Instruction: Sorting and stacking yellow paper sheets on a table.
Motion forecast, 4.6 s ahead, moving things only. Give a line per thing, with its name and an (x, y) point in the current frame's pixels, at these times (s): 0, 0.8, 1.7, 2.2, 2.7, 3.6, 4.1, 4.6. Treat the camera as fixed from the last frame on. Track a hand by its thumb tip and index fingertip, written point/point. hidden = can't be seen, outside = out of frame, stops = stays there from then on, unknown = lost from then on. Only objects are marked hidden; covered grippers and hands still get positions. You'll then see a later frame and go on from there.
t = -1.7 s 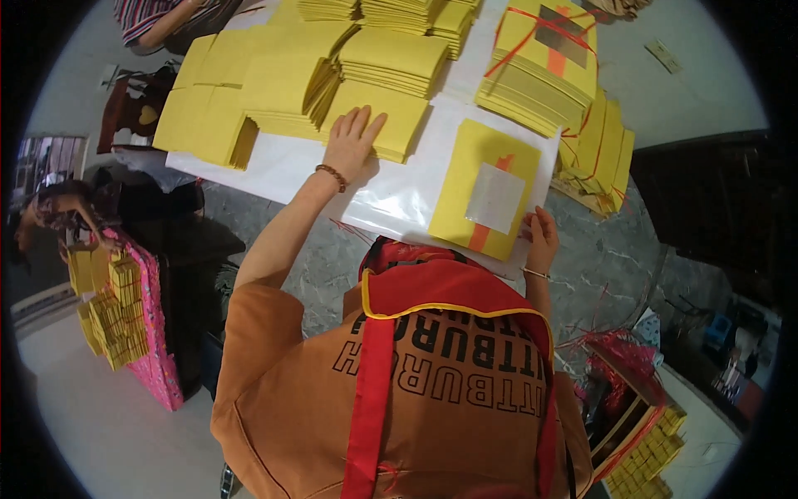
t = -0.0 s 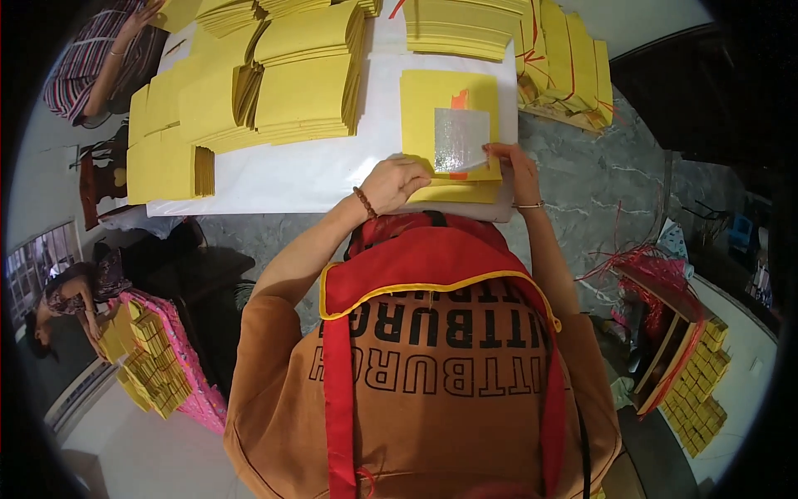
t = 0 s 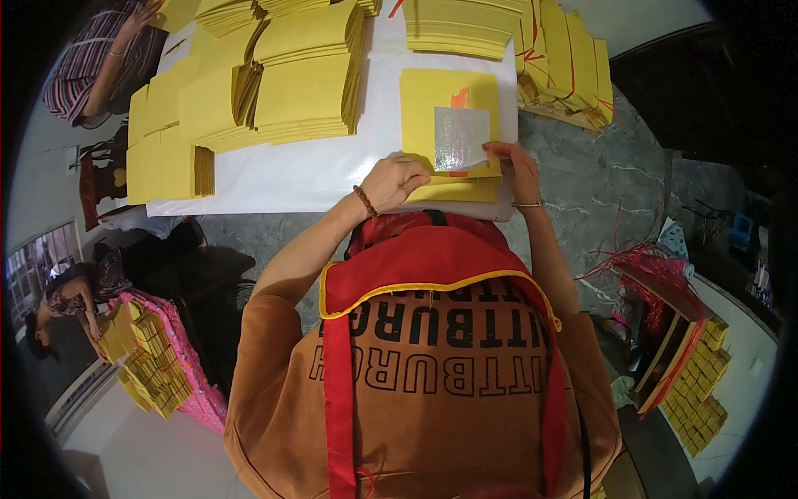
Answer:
yellow paper sheets with silver foil square: (450, 128) (450, 127) (455, 152) (457, 139) (451, 138) (449, 143) (432, 142) (461, 143)
left hand: (427, 181)/(423, 178) (423, 172)/(423, 172) (404, 174)/(427, 163) (421, 144)/(413, 143) (418, 138)/(410, 137) (440, 155)/(443, 125) (423, 172)/(427, 131) (462, 165)/(470, 134)
right hand: (514, 145)/(490, 149) (513, 144)/(489, 146) (493, 173)/(489, 155) (480, 160)/(485, 147) (482, 151)/(492, 133) (433, 171)/(447, 140) (421, 173)/(434, 140) (524, 153)/(524, 137)

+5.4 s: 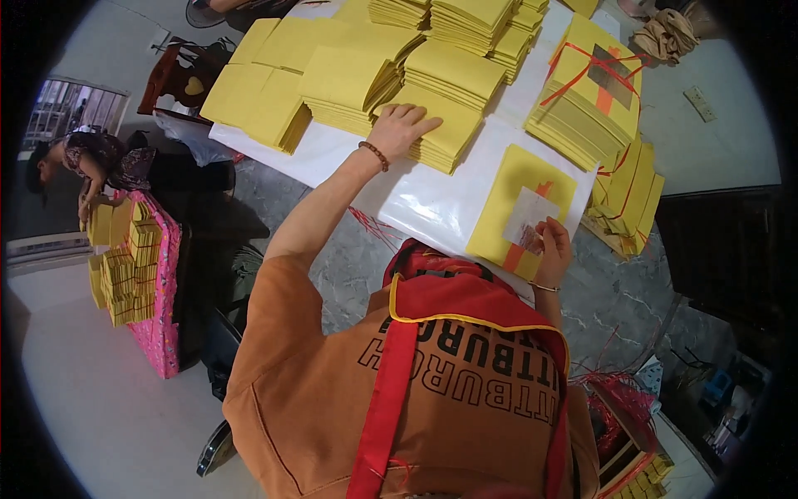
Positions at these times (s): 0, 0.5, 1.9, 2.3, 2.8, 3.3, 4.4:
yellow paper sheets with silver foil square: (522, 212) (522, 212) (520, 207) (521, 206) (521, 207) (521, 206) (513, 233)
left hand: (411, 130)/(438, 116) (410, 146)/(435, 114) (500, 247)/(497, 243) (504, 236)/(499, 236) (496, 259)/(518, 254) (490, 258)/(510, 253) (477, 240)/(489, 232)
right hand: (547, 229)/(547, 218) (556, 235)/(556, 226) (547, 230)/(540, 225) (534, 253)/(537, 237) (532, 255)/(533, 249) (536, 254)/(535, 244) (522, 275)/(523, 260)

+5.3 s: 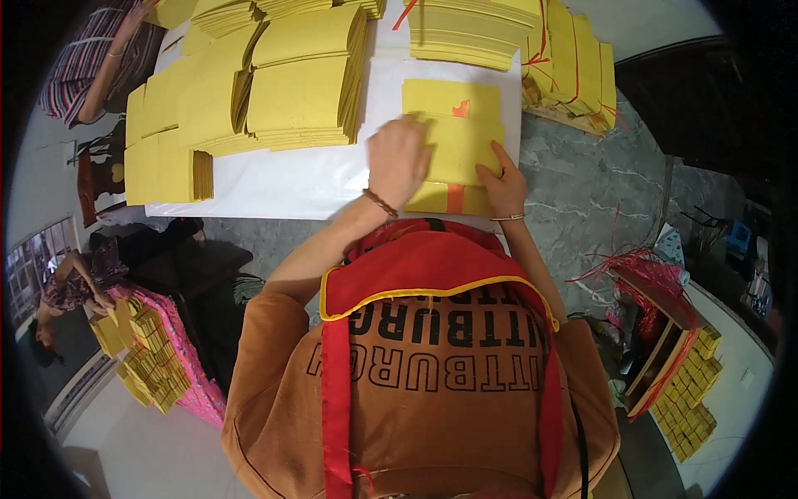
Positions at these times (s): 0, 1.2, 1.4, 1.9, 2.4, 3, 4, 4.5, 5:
yellow paper sheets with silver foil square: (455, 151) (463, 143) (461, 143) (419, 124) (314, 89) hidden hidden hidden hidden
stack of folded yellow paper: (301, 107) (301, 107) (301, 107) (301, 107) (301, 107) (306, 109) (313, 116) (365, 103) (351, 126)
left hand: (434, 150)/(425, 122) (469, 184)/(485, 154) (469, 176)/(482, 147) (399, 162)/(418, 143) (307, 115)/(318, 95) (269, 149)/(282, 142) (295, 116)/(261, 105) (258, 106)/(280, 91) (317, 133)/(305, 103)
right hand: (479, 168)/(493, 145) (479, 183)/(487, 155) (523, 159)/(526, 142) (509, 137)/(512, 101) (455, 142)/(445, 128) (342, 96)/(364, 75) (358, 104)/(362, 83) (409, 96)/(379, 92) (406, 102)/(374, 100)

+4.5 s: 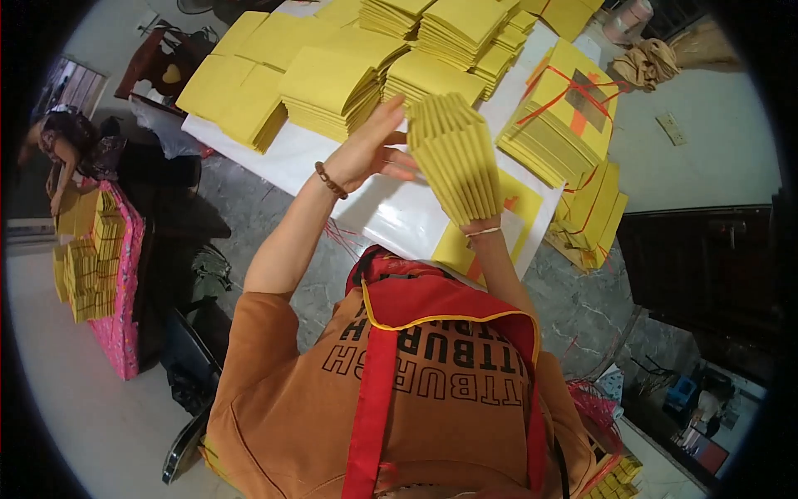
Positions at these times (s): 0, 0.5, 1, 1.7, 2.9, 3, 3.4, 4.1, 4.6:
stack of folded yellow paper: (455, 160) (452, 171) (442, 174) (425, 171) (404, 129) stops
left hand: (399, 109)/(400, 108) (424, 160)/(418, 131) (414, 152)/(406, 138) (392, 146)/(387, 150) (382, 139)/(372, 139) (375, 153)/(370, 156) (451, 270)/(466, 258) (457, 263)/(457, 256) (460, 254)/(455, 251)
right hand: (480, 172)/(459, 156) (477, 175)/(454, 161) (476, 182)/(453, 166) (458, 187)/(448, 175) (459, 144)/(469, 142) (485, 169)/(491, 160) (494, 263)/(497, 254) (500, 264)/(494, 261) (505, 260)/(495, 257)

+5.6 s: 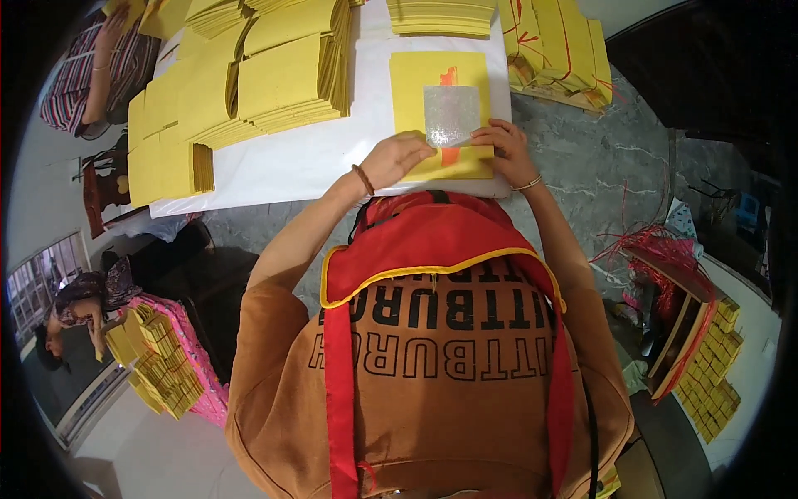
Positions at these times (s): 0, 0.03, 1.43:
left hand: (429, 158)/(435, 152) (432, 161)/(439, 151) (402, 144)/(423, 127)

